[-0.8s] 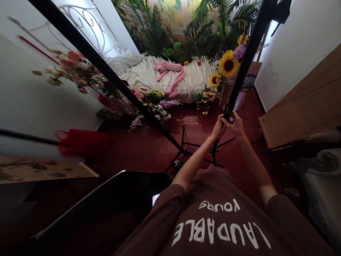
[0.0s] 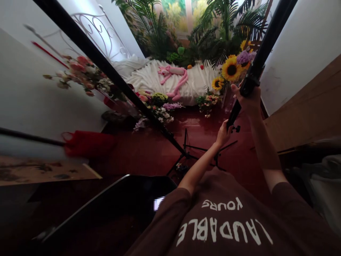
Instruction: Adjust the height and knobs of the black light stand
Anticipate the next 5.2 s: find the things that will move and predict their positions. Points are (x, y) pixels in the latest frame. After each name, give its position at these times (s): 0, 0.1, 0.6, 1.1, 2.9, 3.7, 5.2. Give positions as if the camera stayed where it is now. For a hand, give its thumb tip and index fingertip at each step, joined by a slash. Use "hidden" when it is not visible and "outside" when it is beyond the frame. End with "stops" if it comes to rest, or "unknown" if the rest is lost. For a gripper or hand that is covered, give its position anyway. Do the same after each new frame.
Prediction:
black light stand: (249, 85) (248, 85) (247, 85) (248, 86) (218, 114) stops
black light stand: (144, 110) (144, 110) (144, 110) (144, 110) (144, 110) (143, 119) (136, 107)
left hand: (232, 125)/(230, 119) (232, 126)/(230, 120) (231, 126)/(230, 120) (231, 125)/(230, 120) (160, 133)/(160, 132) unknown
right hand: (231, 84)/(235, 82) (232, 88)/(239, 84) (238, 133)/(237, 125) (236, 131)/(237, 125) (224, 146)/(219, 145) (175, 133)/(177, 138) (173, 144)/(167, 134)

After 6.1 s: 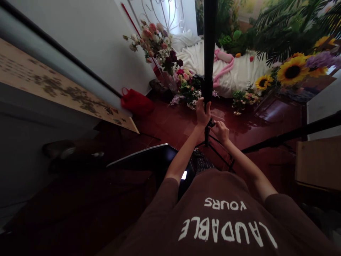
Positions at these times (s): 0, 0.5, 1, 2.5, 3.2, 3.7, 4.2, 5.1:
black light stand: (298, 132) (298, 132) (298, 132) outside outside (310, 126) (303, 134) (292, 132)
left hand: (209, 102)/(207, 96) (209, 102)/(207, 97) (216, 120)/(208, 111) (282, 139)/(281, 135) stops
right hand: (210, 126)/(212, 124) (213, 119)/(214, 128) (220, 141)/(218, 144) (287, 148)/(288, 145) (319, 124)/outside unknown

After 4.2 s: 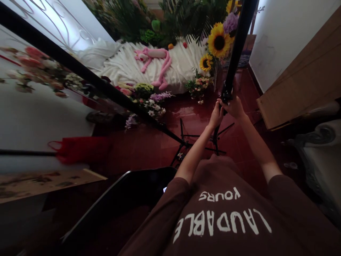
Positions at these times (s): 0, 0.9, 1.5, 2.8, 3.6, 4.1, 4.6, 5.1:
black light stand: (120, 99) (120, 99) (120, 99) (126, 103) (124, 99) (112, 100) (115, 100) (131, 108)
left hand: (224, 105)/(223, 98) (224, 107)/(224, 99) (193, 126)/(197, 128) (148, 119)/(156, 119) (148, 119)/(156, 117) unknown
right hand: (220, 101)/(223, 90) (230, 103)/(232, 96) (232, 114)/(229, 117) (166, 123)/(162, 130) unknown

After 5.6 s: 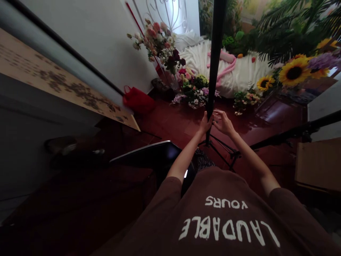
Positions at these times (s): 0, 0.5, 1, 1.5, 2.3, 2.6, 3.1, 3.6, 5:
black light stand: (298, 131) (298, 131) (298, 131) (298, 131) (320, 138) (324, 139) (324, 139) (322, 137) outside
left hand: (212, 115)/(211, 112) (213, 114)/(211, 113) (213, 114)/(211, 112) (211, 122)/(208, 120) (281, 140)/(281, 131) stops
right hand: (214, 122)/(213, 111) (214, 123)/(217, 117) unknown

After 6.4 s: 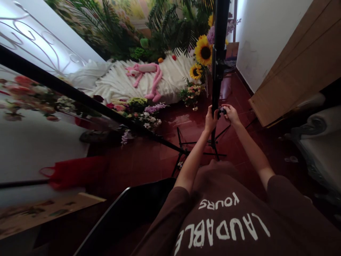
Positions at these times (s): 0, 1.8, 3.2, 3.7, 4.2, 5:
black light stand: (218, 71) (214, 96) stops
black light stand: (132, 127) (118, 124) (94, 115) (95, 113) (99, 112) (96, 114)
left hand: (217, 110)/(216, 106) (150, 132)/(150, 131) (123, 121)/(131, 118) (124, 120)/(130, 116) (123, 121)/(130, 118) (142, 134)/(136, 129)
right hand: (223, 105)/(223, 106) (155, 135)/(161, 136) (161, 141)/(159, 136) (158, 140)/(157, 134) (158, 137)/(162, 138) (199, 143)/(201, 144)

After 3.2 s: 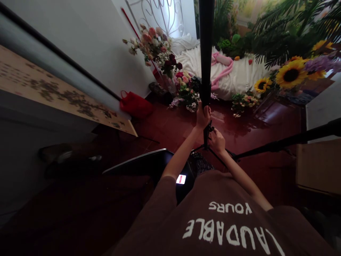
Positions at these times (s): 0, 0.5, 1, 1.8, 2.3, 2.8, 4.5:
black light stand: (298, 138) (298, 138) (298, 138) (298, 138) (298, 138) outside (302, 134)
left hand: (206, 106)/(208, 105) (206, 105)/(208, 103) (205, 106)/(208, 104) (209, 123)/(204, 115) (253, 150)/(253, 139) (284, 146)/(283, 138) (282, 145)/(281, 138)
right hand: (211, 134)/(210, 129) (210, 132)/(212, 127) (210, 130)/(212, 132) (235, 157)/(235, 158) (280, 153)/(272, 155) (288, 152)/(285, 151) unknown

